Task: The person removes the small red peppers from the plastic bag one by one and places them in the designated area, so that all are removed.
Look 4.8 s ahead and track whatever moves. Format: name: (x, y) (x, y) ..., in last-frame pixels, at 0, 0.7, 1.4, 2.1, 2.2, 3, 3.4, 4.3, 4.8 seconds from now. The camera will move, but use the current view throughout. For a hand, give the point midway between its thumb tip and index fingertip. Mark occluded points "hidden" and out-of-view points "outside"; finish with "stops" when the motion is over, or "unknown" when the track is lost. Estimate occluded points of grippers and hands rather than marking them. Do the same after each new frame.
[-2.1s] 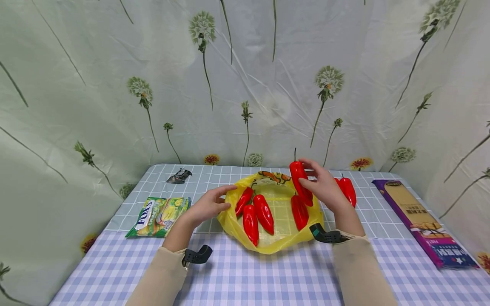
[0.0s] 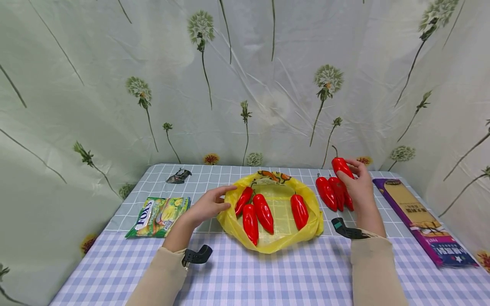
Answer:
small red pepper: (343, 173) (356, 182) (361, 190) (357, 189) (357, 188) (357, 190) stops
right hand: (343, 164) (360, 174) (366, 185) (360, 185) (359, 182) (330, 164) (308, 166) (271, 192) (263, 200)

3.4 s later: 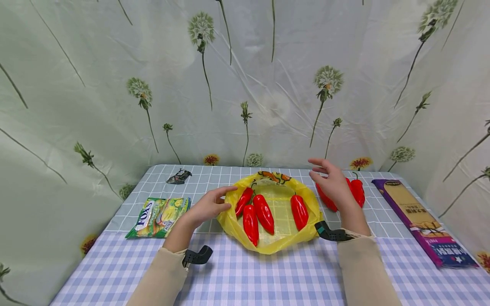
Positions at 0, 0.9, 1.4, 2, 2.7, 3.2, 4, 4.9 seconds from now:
small red pepper: (264, 213) (264, 213) (264, 213) (263, 213) (268, 213) (277, 215) (285, 203) (310, 195)
right hand: (308, 167) (271, 193) (263, 201) (257, 206) (261, 210) (266, 210) (275, 196) (300, 181)

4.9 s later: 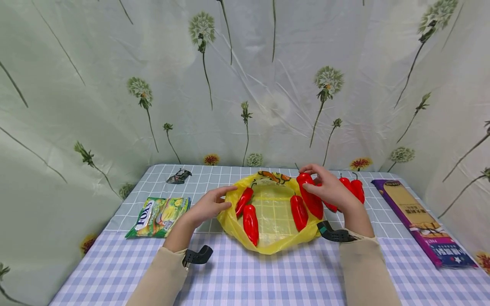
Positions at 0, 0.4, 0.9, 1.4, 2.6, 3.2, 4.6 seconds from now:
small red pepper: (310, 195) (320, 193) (330, 198) (339, 212) (338, 228) stops
right hand: (300, 181) (310, 179) (322, 183) (328, 192) (330, 210) (326, 198) (296, 186)

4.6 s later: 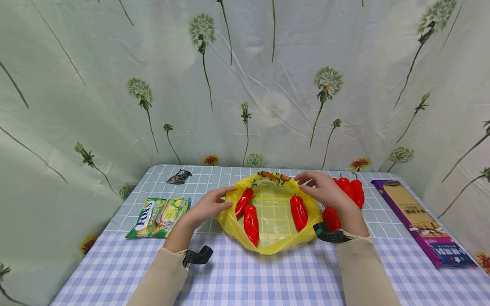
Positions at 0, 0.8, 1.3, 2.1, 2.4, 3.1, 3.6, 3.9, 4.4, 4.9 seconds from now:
small red pepper: (251, 224) (251, 224) (251, 224) (251, 224) (251, 224) (251, 224) (255, 225) (256, 224) (257, 224) (260, 212)
right hand: (296, 186) (276, 195) (266, 202) (251, 212) (248, 213) (246, 216) (248, 215) (248, 215) (249, 213) (252, 199)

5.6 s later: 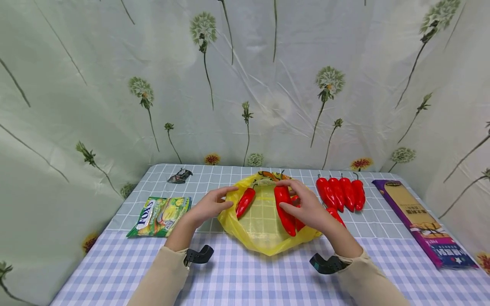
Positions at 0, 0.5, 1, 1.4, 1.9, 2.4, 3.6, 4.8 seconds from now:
small red pepper: (285, 210) (304, 213) (323, 210) (333, 207) (347, 211) (350, 218) (350, 223) (350, 229)
right hand: (276, 196) (293, 201) (310, 198) (322, 197) (334, 199) (338, 207) stops

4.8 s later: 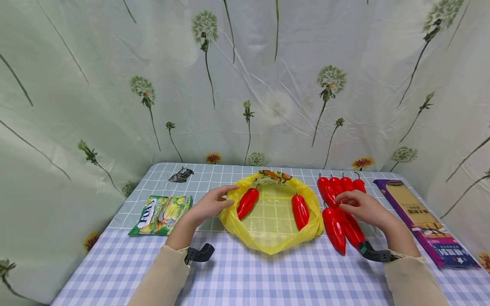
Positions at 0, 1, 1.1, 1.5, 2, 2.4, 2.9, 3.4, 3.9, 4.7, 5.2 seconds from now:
small red pepper: (248, 202) (248, 202) (248, 202) (248, 202) (248, 202) (248, 202) (248, 202) (247, 203) (247, 204) (246, 213) (249, 218)
right hand: (336, 208) (312, 192) (307, 190) (286, 188) (267, 191) (258, 192) (248, 194) (246, 196) (245, 199) (245, 203) (242, 207)

